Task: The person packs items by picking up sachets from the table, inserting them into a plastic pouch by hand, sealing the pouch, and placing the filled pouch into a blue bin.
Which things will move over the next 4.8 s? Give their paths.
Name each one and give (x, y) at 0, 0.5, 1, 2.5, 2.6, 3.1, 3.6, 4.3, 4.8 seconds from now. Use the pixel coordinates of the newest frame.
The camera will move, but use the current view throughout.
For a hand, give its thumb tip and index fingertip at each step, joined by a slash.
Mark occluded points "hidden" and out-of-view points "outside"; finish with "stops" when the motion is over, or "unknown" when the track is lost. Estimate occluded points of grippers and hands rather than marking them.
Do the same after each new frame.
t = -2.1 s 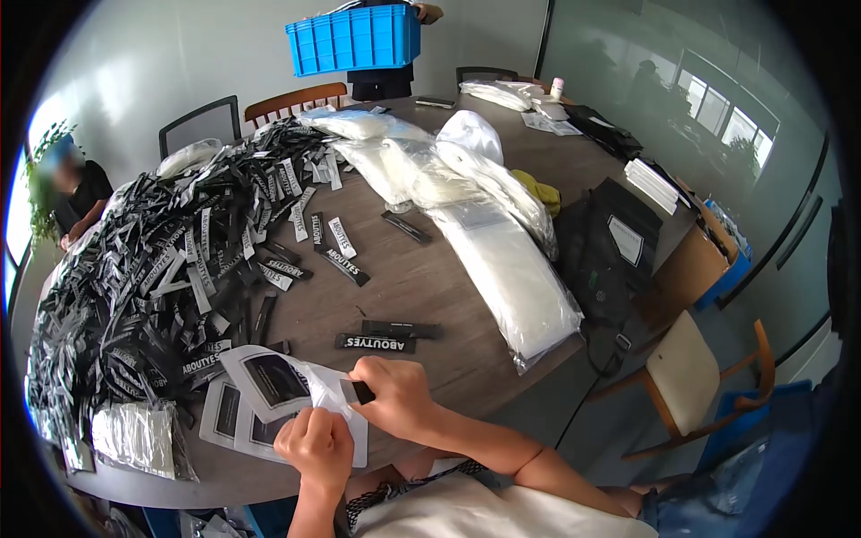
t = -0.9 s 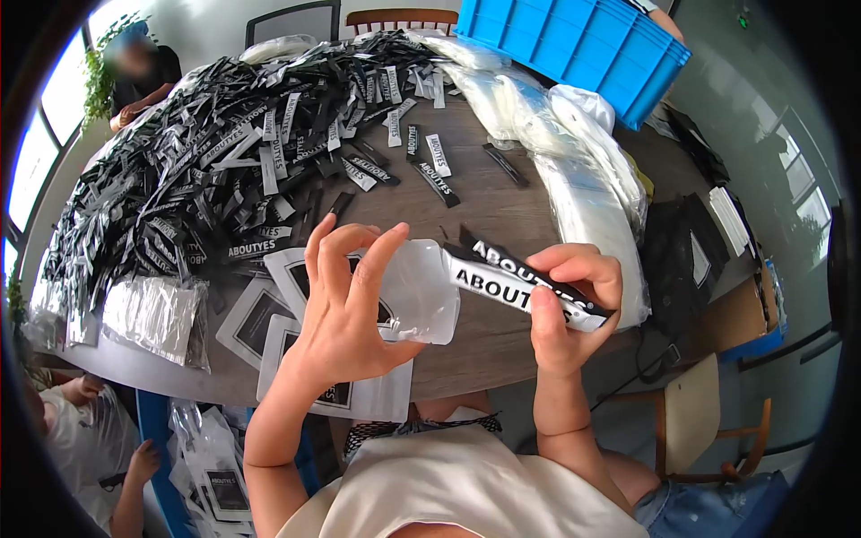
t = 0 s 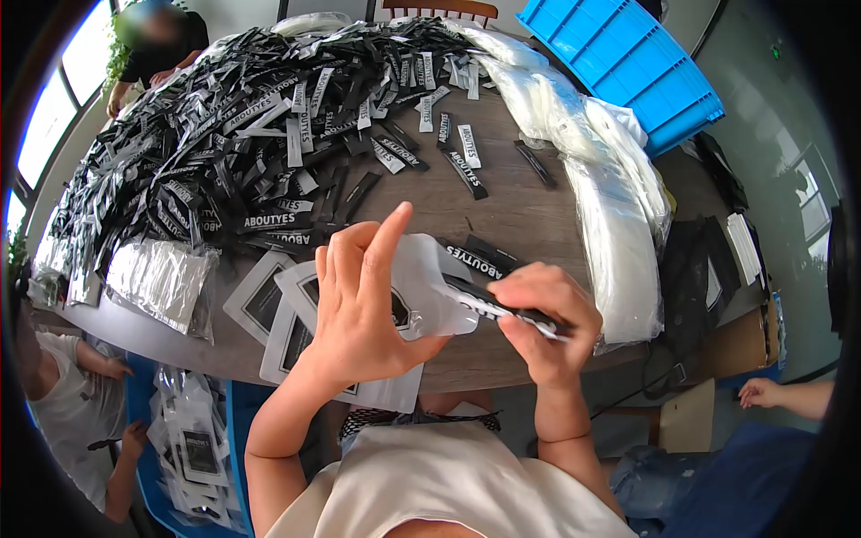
frosted pouch with black label: (377, 293) (390, 326) (392, 331) (156, 430) (185, 443) hidden hidden hidden hidden
bunch of black and white sachets: (500, 307) (442, 303) (416, 342) hidden hidden hidden hidden hidden hidden
left hand: (433, 326)/(405, 207) (395, 269)/(392, 265) (396, 277)/(395, 278) (123, 403)/(131, 418) (148, 416)/(138, 419) (230, 395)/(196, 372) (210, 355)/(199, 360) (210, 371)/(191, 363) (186, 376)/(177, 386)
right hand: (496, 317)/(506, 292) (467, 283)/(486, 255) (449, 361)/(428, 327) (440, 320)/(449, 335) (428, 318)/(435, 332) (413, 324)/(421, 335) (414, 326)/(423, 335) (400, 332)/(411, 339) (413, 332)/(426, 340)

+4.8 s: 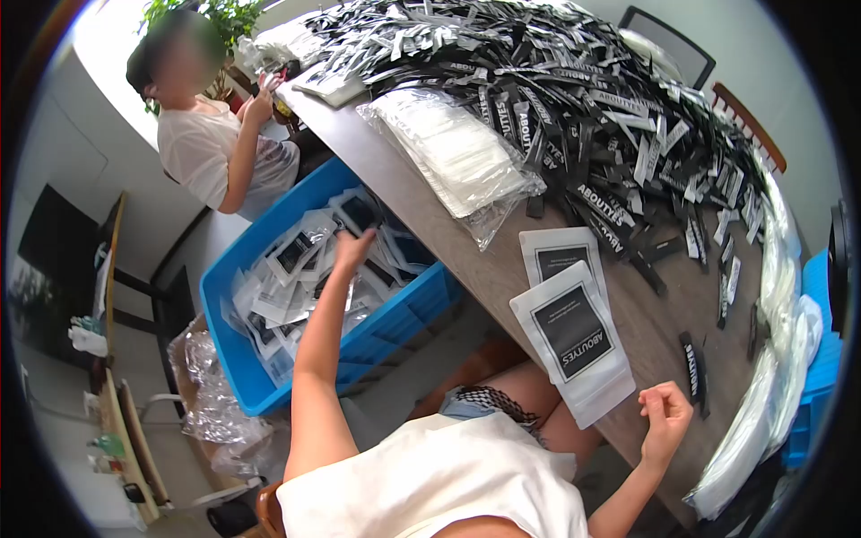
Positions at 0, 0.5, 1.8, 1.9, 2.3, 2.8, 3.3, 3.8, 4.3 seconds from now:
frosted pouch with black label: (574, 340) (574, 340) (574, 340) (574, 340) (574, 340) (618, 333) (605, 337) (608, 324) (608, 343)
bunch of black and white sachets: hidden hidden (739, 283) (735, 271) (748, 277) (732, 416) (701, 433) (698, 445) (683, 420)
left hand: (374, 234)/(352, 232) (431, 238)/(413, 222) (542, 361)/(588, 309) (568, 370)/(603, 321) (666, 382)/(673, 352) (677, 415)/(686, 351) (663, 411)/(679, 375) (660, 393)/(644, 393) (674, 414)/(665, 414)
right hand: (648, 388)/(646, 400) (647, 384)/(645, 394) (739, 288)/(743, 295) (738, 267)/(739, 281) (746, 292)/(753, 286) (734, 400)/(713, 412) (701, 412)/(687, 436) (701, 420)/(690, 440) (671, 423)/(682, 399)

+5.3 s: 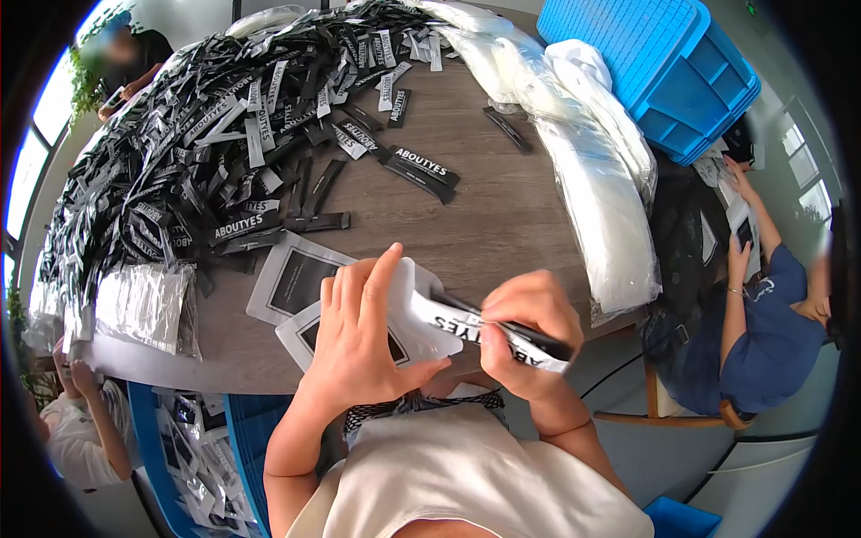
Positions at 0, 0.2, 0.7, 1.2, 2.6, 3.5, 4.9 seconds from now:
frosted pouch with black label: (366, 330) (359, 324) (361, 320) (349, 315) (302, 407) hidden hidden
bunch of black and white sachets: (491, 332) (481, 315) (442, 294) (399, 315) hidden hidden hidden
left hand: (434, 360)/(396, 247) (431, 355)/(399, 248) (438, 349)/(406, 245) (424, 339)/(384, 236) (376, 333)/(375, 330) (199, 465)/(204, 460) (233, 477)/(50, 287)
right hand: (482, 327)/(490, 312) (465, 321)/(485, 277) (440, 301)/(449, 283) (421, 327)/(418, 290) (432, 308)/(436, 290) (390, 177)/(395, 147) unknown

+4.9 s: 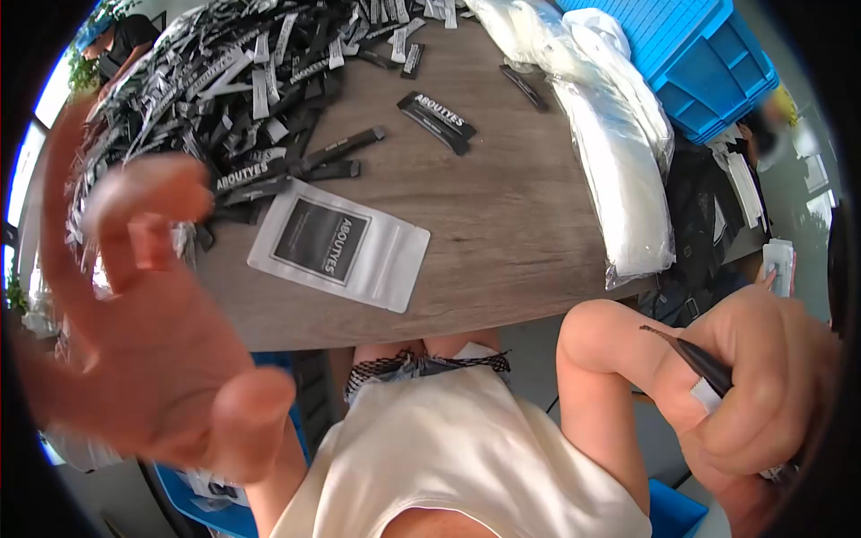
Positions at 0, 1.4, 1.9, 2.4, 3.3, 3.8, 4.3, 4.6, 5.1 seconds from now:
frosted pouch with black label: (336, 245) (333, 244) (314, 265) (347, 271) (358, 271) (348, 282) (367, 289) (382, 292) (390, 294)
bunch of black and white sachets: (713, 379) (531, 226) (515, 275) (443, 302) (498, 248) (496, 266) (437, 268) (423, 264) (406, 296)

